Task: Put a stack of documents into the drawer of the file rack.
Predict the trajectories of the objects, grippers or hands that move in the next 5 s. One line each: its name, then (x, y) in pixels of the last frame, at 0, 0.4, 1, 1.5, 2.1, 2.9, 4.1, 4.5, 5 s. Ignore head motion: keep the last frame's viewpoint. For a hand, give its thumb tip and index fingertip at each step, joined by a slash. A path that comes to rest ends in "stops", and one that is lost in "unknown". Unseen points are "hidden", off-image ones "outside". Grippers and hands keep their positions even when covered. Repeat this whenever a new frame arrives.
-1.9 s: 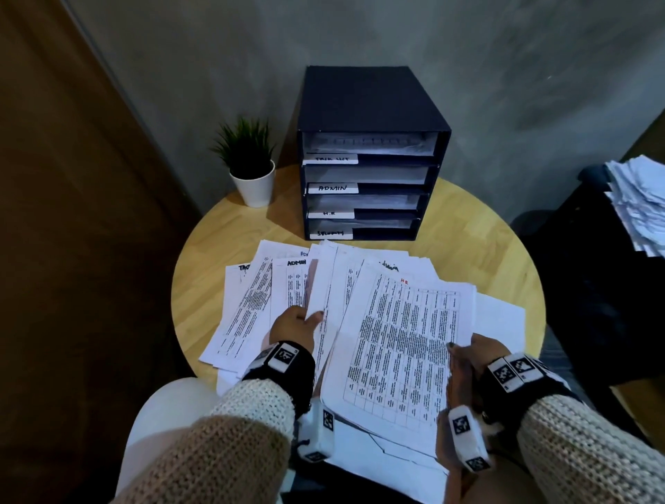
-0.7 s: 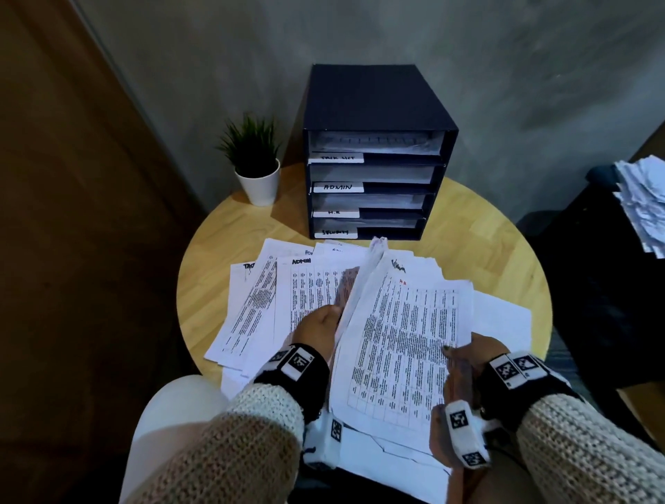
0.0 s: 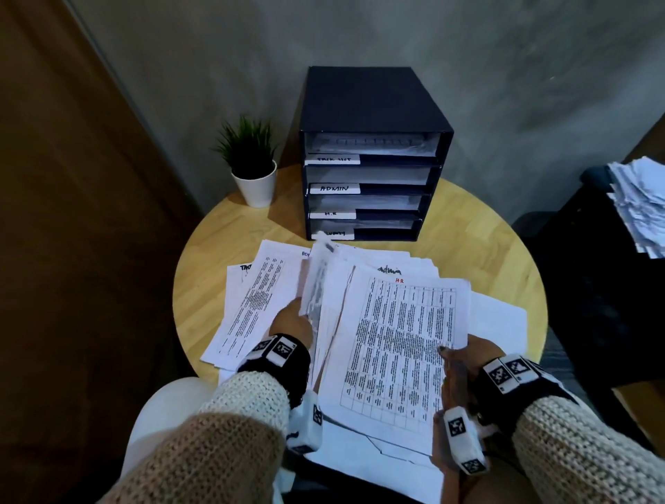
loose pile of labelled documents: (324, 291) (358, 291) (369, 286) (334, 290) (349, 285) (325, 293) (306, 300) (325, 288) (315, 294)
left hand: (301, 313)/(297, 291) (343, 295)/(350, 308) (349, 295)/(352, 312) (325, 304)/(302, 290) (343, 311)/(347, 300) (313, 303)/(285, 297) (300, 304)/(297, 302) (323, 310)/(330, 308) (287, 287)/(295, 284)

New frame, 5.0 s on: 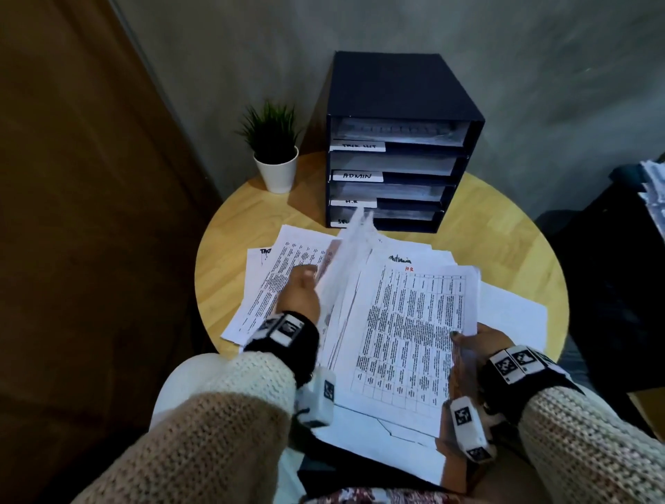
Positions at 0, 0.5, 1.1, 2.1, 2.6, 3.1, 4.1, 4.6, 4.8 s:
stack of printed documents marked HR in red: (406, 345) (403, 344) (402, 342) (401, 344) (402, 343) (406, 346) (427, 333) (438, 317) (445, 308)
loose pile of labelled documents: (343, 275) (326, 320) stops
printed sheets marked ADMIN: (276, 289) (279, 284) (286, 252) (269, 149) (343, 158) (322, 290) (355, 277) (302, 288) (290, 296)
left hand: (308, 271)/(316, 268) (287, 306)/(247, 290) (240, 252)/(239, 253) (195, 95)/(188, 81) (271, 178)/(261, 170) (287, 309)/(267, 270) (347, 203)/(345, 202) (233, 215)/(224, 194) (228, 229)/(222, 215)
right hand: (452, 331)/(458, 330) (451, 331)/(459, 331) (453, 333)/(459, 331) (459, 343)/(463, 334) (458, 344)/(461, 333) (457, 341)/(461, 334) (476, 335)/(481, 340) (479, 334)/(491, 336) (485, 322)/(497, 335)

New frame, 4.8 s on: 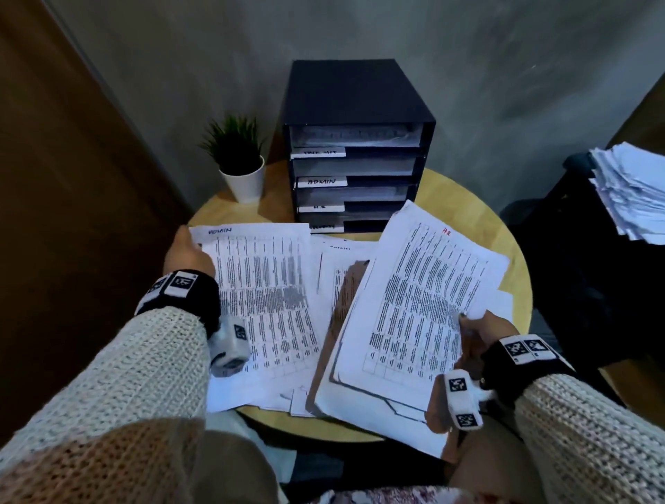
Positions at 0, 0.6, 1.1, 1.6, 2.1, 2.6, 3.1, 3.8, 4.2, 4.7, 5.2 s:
stack of printed documents marked HR in red: (416, 303) (384, 334) stops
loose pile of labelled documents: (327, 307) (313, 291) (342, 284) (342, 279) (340, 282) (324, 283) (331, 274) (330, 273) (322, 280) stops
printed sheets marked ADMIN: (262, 307) (309, 299) (323, 276) hidden hidden hidden hidden hidden hidden hidden hidden
left hand: (191, 244)/(185, 231) (310, 293)/(311, 283) (325, 279)/(339, 285) (337, 282)/(336, 283) (332, 284)/(304, 278) (321, 280)/(313, 287) (322, 287)/(324, 270) (312, 280)/(316, 279) (310, 288)/(286, 285) (314, 283)/(285, 289) (306, 277)/(300, 285)
right hand: (454, 314)/(465, 326) (431, 316)/(441, 317) (428, 310)/(438, 313) (422, 315)/(434, 313) stops

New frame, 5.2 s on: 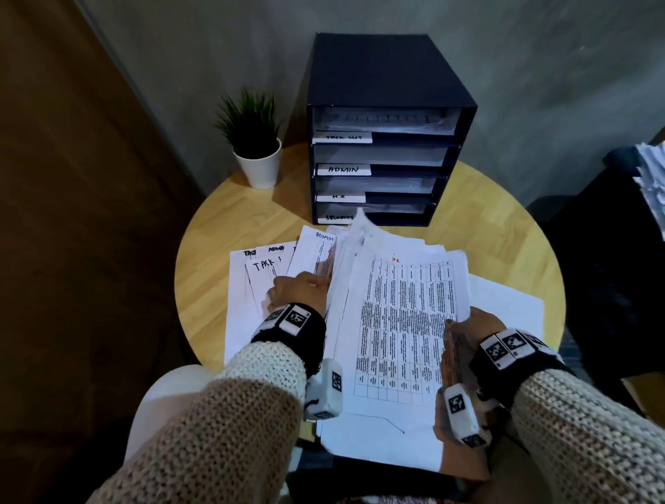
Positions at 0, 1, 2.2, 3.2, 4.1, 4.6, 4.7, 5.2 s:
loose pile of labelled documents: (341, 279) (357, 277) (358, 276) (356, 280) (342, 276) (349, 276) (351, 275) (336, 289)
left hand: (324, 272)/(316, 280) (332, 273)/(345, 278) (335, 285)/(342, 272) (344, 300)/(356, 292) (318, 296)/(313, 292) (319, 292)/(315, 288) (321, 296)/(320, 301) (307, 300)/(299, 301)

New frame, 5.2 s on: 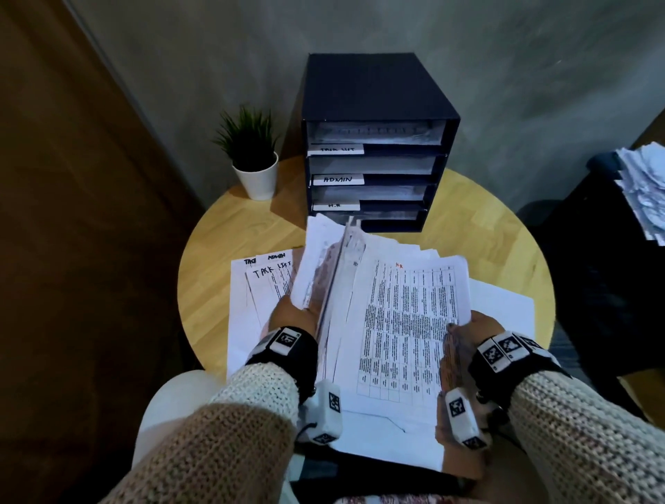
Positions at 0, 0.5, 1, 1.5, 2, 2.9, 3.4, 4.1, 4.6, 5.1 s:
loose pile of labelled documents: (330, 286) (301, 308) (331, 291) (364, 269) (324, 327) (324, 327) (324, 327) (310, 308) (326, 293) (311, 299)
printed sheet marked HR in black: hidden hidden (293, 302) (293, 302) (287, 302) (281, 194) (386, 323) (392, 332) stops
left hand: (305, 305)/(298, 306) (265, 274)/(268, 310) (349, 304)/(314, 307) (358, 282)/(350, 298) (304, 313)/(261, 297) (203, 195)/(207, 190) (326, 300)/(314, 293) (288, 306)/(262, 301) (326, 290)/(322, 285) (294, 295)/(250, 286)
right hand: (450, 326)/(457, 321) (452, 326)/(456, 331) (451, 324)/(454, 322) (446, 325)/(453, 327) (448, 324)/(458, 321) (457, 324)/(459, 318) (447, 309)/(442, 308) (440, 327)/(450, 326) (442, 326)/(453, 323) (443, 326)/(451, 320)

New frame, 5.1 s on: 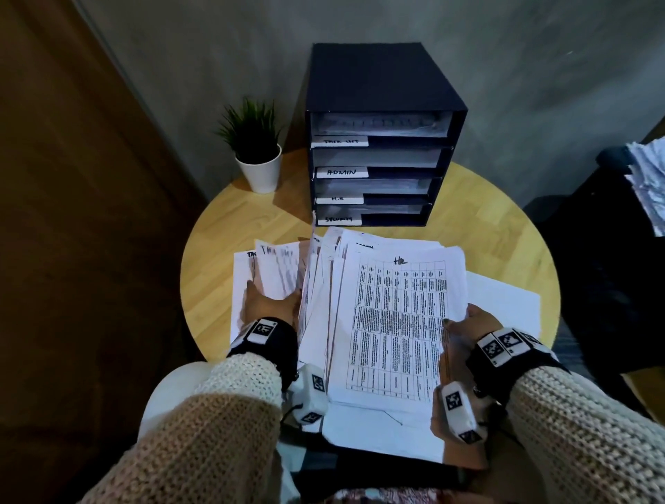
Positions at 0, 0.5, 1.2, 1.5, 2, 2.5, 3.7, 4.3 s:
loose pile of labelled documents: (314, 291) (342, 276) (310, 293) (309, 292) (310, 287) (309, 288) (322, 282) (310, 321)
printed sheets marked TASK LIST: (275, 279) (337, 273) (281, 282) (282, 273) (284, 272) (284, 268) (290, 220) (362, 142)
left hand: (296, 288)/(252, 279) (321, 280)/(335, 287) (280, 305)/(274, 301) (271, 304)/(265, 297) (281, 295)/(283, 294) (276, 288)/(281, 283) (255, 194)/(264, 185) (275, 142)/(297, 121)

